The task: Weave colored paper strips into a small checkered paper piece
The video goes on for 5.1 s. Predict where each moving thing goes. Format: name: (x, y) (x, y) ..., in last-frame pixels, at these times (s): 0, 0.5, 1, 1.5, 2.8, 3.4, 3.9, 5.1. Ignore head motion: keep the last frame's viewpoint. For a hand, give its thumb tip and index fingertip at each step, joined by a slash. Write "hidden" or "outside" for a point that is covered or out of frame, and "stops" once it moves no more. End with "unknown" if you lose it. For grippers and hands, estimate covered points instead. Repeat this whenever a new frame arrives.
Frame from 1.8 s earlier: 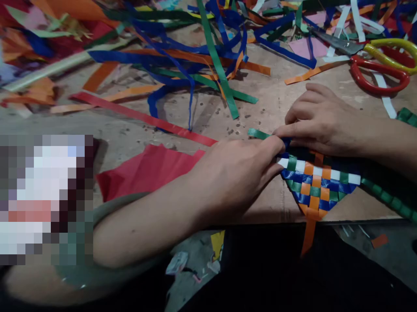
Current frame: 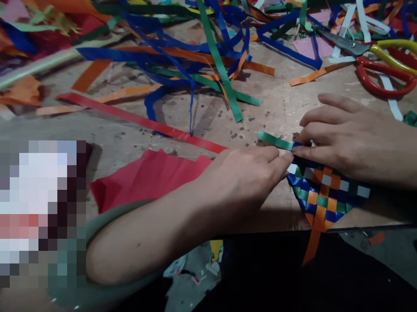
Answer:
left hand: (276, 175)/(282, 168) (276, 169)/(288, 164) (273, 166)/(282, 164) (277, 164)/(282, 163) (282, 163)/(287, 153) (274, 162)/(286, 153) (276, 162)/(281, 159) (289, 152)/(281, 156)
right hand: (310, 150)/(297, 155) (304, 153)/(300, 155) (329, 134)/(309, 130) (310, 149)/(296, 150) (313, 152)/(304, 162) (329, 145)/(323, 156) (309, 161)/(304, 158) (309, 157)/(298, 158)

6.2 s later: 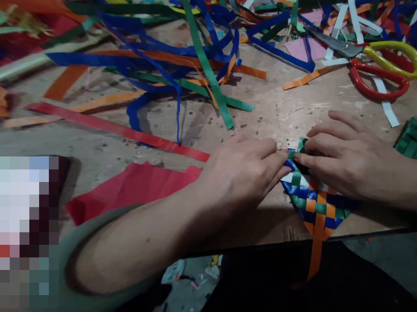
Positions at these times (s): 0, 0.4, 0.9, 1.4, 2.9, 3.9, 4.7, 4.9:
checkered woven paper piece: (322, 193) (323, 193) (322, 188) (322, 190) (319, 186) (317, 174) (316, 168) (316, 168)
red paper sheet: (132, 193) (132, 193) (132, 193) (132, 193) (132, 193) (132, 193) (172, 213) (174, 215)
left hand: (292, 164)/(278, 163) (292, 171)/(277, 167) (291, 170)/(276, 159) (272, 165)/(274, 165) (292, 145)/(292, 152) (247, 113)/(269, 104) (186, 252)/(185, 257) (208, 237)/(200, 231)
right hand: (307, 165)/(295, 160) (306, 163)/(298, 161) (302, 162)/(296, 157) (305, 163)/(295, 159) (313, 156)/(305, 152) (302, 155)/(299, 146) (304, 145)/(295, 142) (303, 146)/(295, 143)

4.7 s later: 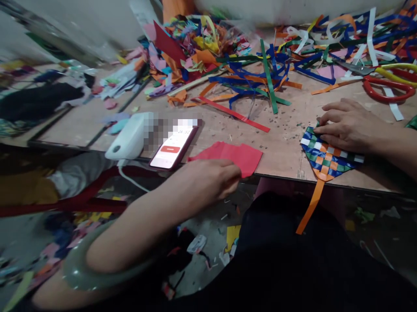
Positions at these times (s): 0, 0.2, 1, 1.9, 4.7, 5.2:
checkered woven paper piece: (329, 156) (329, 156) (329, 156) (329, 158) (322, 152) (321, 152)
red paper sheet: (231, 158) (231, 160) (221, 180) hidden hidden hidden
left hand: (235, 179)/(231, 187) (246, 178)/(240, 178) (239, 128)/(228, 138) (227, 110)/(228, 117) unknown

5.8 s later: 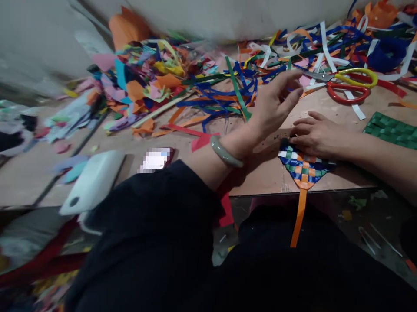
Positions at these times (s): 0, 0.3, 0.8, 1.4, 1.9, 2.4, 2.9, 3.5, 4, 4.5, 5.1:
checkered woven paper piece: (306, 163) (310, 165) (311, 167) (312, 166) (311, 166) (307, 167) (308, 169) stops
left hand: (299, 87)/(303, 73) (285, 102)/(290, 104) (285, 112)/(291, 116) (293, 135)/(298, 140) (292, 139)/(301, 143) (289, 138)/(282, 148) (287, 143)/(282, 148) (284, 145)/(283, 148) (284, 143)/(285, 148) stops
right hand: (295, 145)/(289, 145) (297, 145)/(289, 146) (296, 144)/(289, 147) (301, 143)/(294, 144) (300, 142)/(303, 142) (302, 132)/(305, 137) (299, 155)/(307, 154) (302, 154)/(306, 155) (304, 150)/(307, 151) (302, 136)/(298, 140) (301, 134)/(296, 142)

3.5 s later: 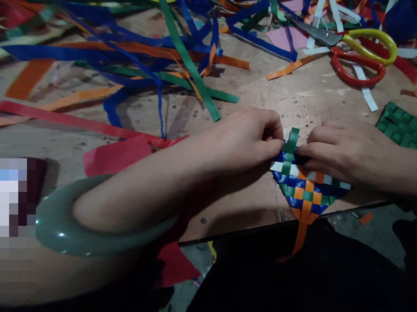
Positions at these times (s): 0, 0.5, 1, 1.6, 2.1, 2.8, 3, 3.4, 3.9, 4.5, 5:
left hand: (274, 146)/(273, 149) (275, 143)/(276, 149) (276, 141)/(279, 148) (278, 143)/(279, 149) (283, 143)/(285, 151) (284, 139)/(285, 148) (285, 141)/(286, 150) (290, 142)/(286, 155) (283, 143)/(283, 155) (284, 145)/(288, 154) (288, 145)/(289, 154)
right hand: (301, 160)/(302, 157) (303, 153)/(302, 150) (297, 131)/(290, 134) (300, 130)/(290, 140) (297, 130)/(291, 139) (301, 130)/(293, 138) (302, 131)/(294, 139) (298, 130)/(290, 138) (299, 127)/(290, 128) (314, 149)/(305, 155) (307, 159)/(302, 162)

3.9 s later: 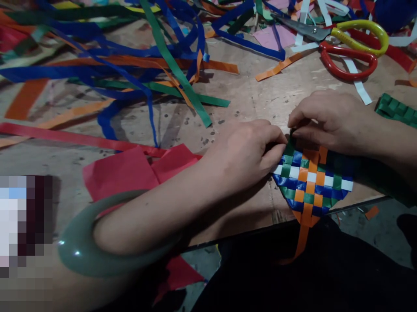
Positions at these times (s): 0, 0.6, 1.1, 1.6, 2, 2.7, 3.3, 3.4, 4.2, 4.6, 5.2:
right hand: (292, 126)/(285, 128) (307, 148)/(301, 154) (303, 158)/(298, 161) (302, 151)/(301, 158) (299, 152)/(299, 158) (305, 169)/(310, 150) (303, 165)/(309, 148) (302, 164)/(309, 149) (306, 162)/(312, 151) (305, 161)/(317, 159) (323, 189)/(305, 158)

